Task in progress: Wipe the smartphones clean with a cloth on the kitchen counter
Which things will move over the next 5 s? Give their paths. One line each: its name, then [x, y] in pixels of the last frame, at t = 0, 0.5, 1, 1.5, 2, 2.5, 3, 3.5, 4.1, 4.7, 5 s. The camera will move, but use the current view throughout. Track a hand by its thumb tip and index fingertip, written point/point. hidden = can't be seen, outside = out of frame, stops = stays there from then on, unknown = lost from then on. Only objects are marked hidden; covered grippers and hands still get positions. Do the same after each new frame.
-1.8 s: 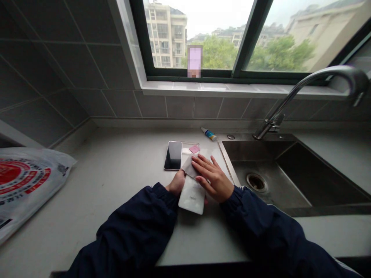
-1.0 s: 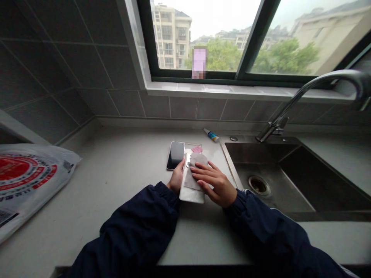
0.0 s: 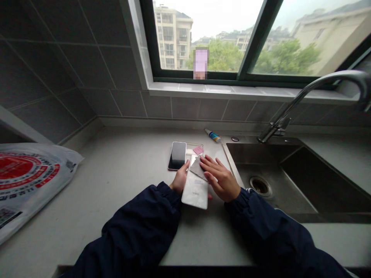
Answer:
white-backed smartphone: [197, 185] [191, 171] [192, 171] [194, 173] [192, 172] [190, 170] [192, 171] [193, 169] [200, 183] [197, 174] [190, 164]
grey cleaning cloth: [199, 168] [195, 182] [193, 183] [197, 184] [194, 182] [189, 183] [192, 184] [193, 176] [200, 167] [198, 167] [198, 173]
left hand: [191, 160]/[208, 163] [182, 158]/[202, 161] [182, 157]/[200, 159] [185, 158]/[206, 163] [182, 157]/[202, 162] [180, 157]/[201, 163] [182, 157]/[202, 162] [187, 156]/[203, 161] [197, 158]/[212, 160] [185, 154]/[207, 158] [177, 152]/[194, 157]
right hand: [205, 174]/[197, 163] [200, 200]/[192, 192] [194, 214]/[183, 196] [199, 191]/[191, 190] [195, 205]/[188, 198] [194, 211]/[186, 202] [196, 199]/[187, 193] [197, 190]/[190, 170] [202, 185]/[199, 160] [199, 178]/[196, 162] [200, 182]/[195, 171]

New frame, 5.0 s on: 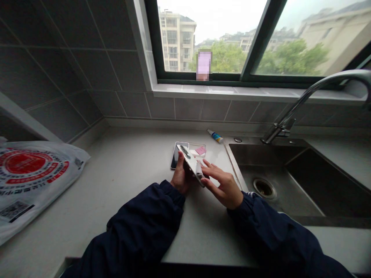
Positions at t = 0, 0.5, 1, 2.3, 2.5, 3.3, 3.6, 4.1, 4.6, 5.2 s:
white-backed smartphone: [192, 163] [189, 164] [202, 161] [205, 162] [205, 162] [204, 162] [203, 162] [206, 166] stops
black-screen smartphone with pale rim: [176, 156] [176, 156] [176, 156] [176, 156] [176, 156] [176, 156] [176, 156] [176, 156] [184, 158] [179, 154]
grey cleaning cloth: [201, 171] [211, 177] [208, 181] [204, 189] [205, 190] [205, 189] [206, 188] [209, 185] [209, 176] [210, 175]
left hand: [179, 151]/[197, 157] [171, 150]/[186, 157] [187, 152]/[193, 153] [198, 165]/[193, 153] [203, 168]/[191, 151] [201, 171]/[193, 152] [201, 171]/[196, 156] [195, 167]/[196, 156] [188, 164]/[178, 145] [184, 165]/[164, 144]
right hand: [202, 181]/[197, 170] [207, 176]/[204, 164] [207, 170]/[207, 169] [203, 172]/[201, 171] [205, 172]/[204, 173] [206, 171]/[206, 171] [207, 171]/[207, 171] [210, 165]/[210, 168] [213, 164]/[211, 158] [213, 165]/[213, 157]

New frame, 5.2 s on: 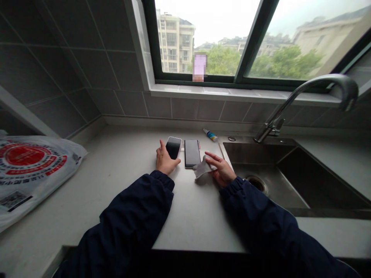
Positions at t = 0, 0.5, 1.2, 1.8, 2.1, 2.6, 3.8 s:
black-screen smartphone with pale rim: [173, 148] [180, 145] [186, 160] [195, 170] stops
grey cleaning cloth: [202, 168] [211, 161] [226, 150] [206, 155] [200, 163] [195, 162] [190, 171]
left hand: [178, 160]/[159, 140] [181, 152]/[177, 143] [185, 156]/[188, 157] [187, 155]/[199, 155] [186, 154]/[198, 154] [188, 154]/[200, 154] [176, 153]/[198, 155]
right hand: [205, 159]/[205, 153] [214, 154]/[217, 151] [227, 146]/[231, 140] [202, 167]/[199, 157] [201, 166]/[197, 165] [196, 171]/[194, 153] [189, 185]/[185, 164]

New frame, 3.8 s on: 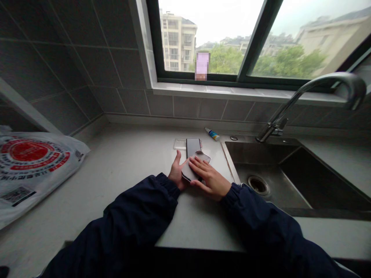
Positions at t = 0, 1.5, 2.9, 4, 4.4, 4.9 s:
right hand: [191, 183]/[187, 162] [195, 174]/[193, 158] stops

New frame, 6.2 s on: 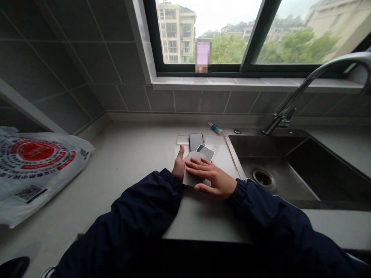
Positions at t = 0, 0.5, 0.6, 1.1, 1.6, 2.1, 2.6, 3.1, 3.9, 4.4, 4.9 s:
grey cleaning cloth: [194, 171] [195, 171] [195, 170] [197, 165] [198, 157] [198, 160] [194, 167] [198, 157] [201, 151] [199, 154] [192, 165]
right hand: [194, 189]/[184, 169] [199, 178]/[190, 170] [200, 176]/[191, 171] [198, 172]/[190, 164] [201, 164]/[197, 153] [196, 177]/[191, 159] [198, 186]/[188, 172] [201, 166]/[194, 156] [203, 161]/[202, 144] [201, 165]/[200, 146] [195, 184]/[187, 161]

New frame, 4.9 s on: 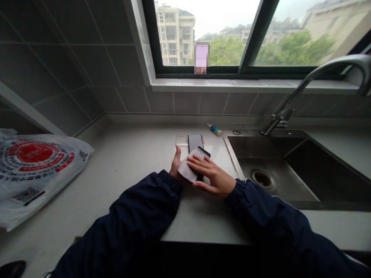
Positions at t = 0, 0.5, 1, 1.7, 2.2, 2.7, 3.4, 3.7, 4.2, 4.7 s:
black-screen smartphone with pale rim: [197, 164] [195, 160] [193, 159] [197, 168] [199, 165] [198, 161] [199, 168] [198, 167] [200, 158] [194, 153]
grey cleaning cloth: [190, 166] [191, 169] [195, 166] [201, 156] [192, 166] [194, 174] [199, 155] [200, 152] [198, 154] [198, 162]
left hand: [178, 147]/[205, 153] [174, 146]/[199, 149] [174, 144]/[199, 147] [182, 147]/[204, 148] [179, 147]/[204, 150] [177, 145]/[200, 149] [182, 146]/[204, 147] [182, 146]/[203, 147] [195, 156]/[194, 141] [191, 151]/[185, 140]
right hand: [194, 185]/[186, 162] [195, 191]/[183, 174] [199, 180]/[191, 169] [204, 160]/[201, 150] [195, 184]/[188, 164] [193, 194]/[184, 177] [203, 160]/[198, 150] [204, 159]/[200, 146] [200, 169]/[196, 149] [201, 169]/[194, 156]

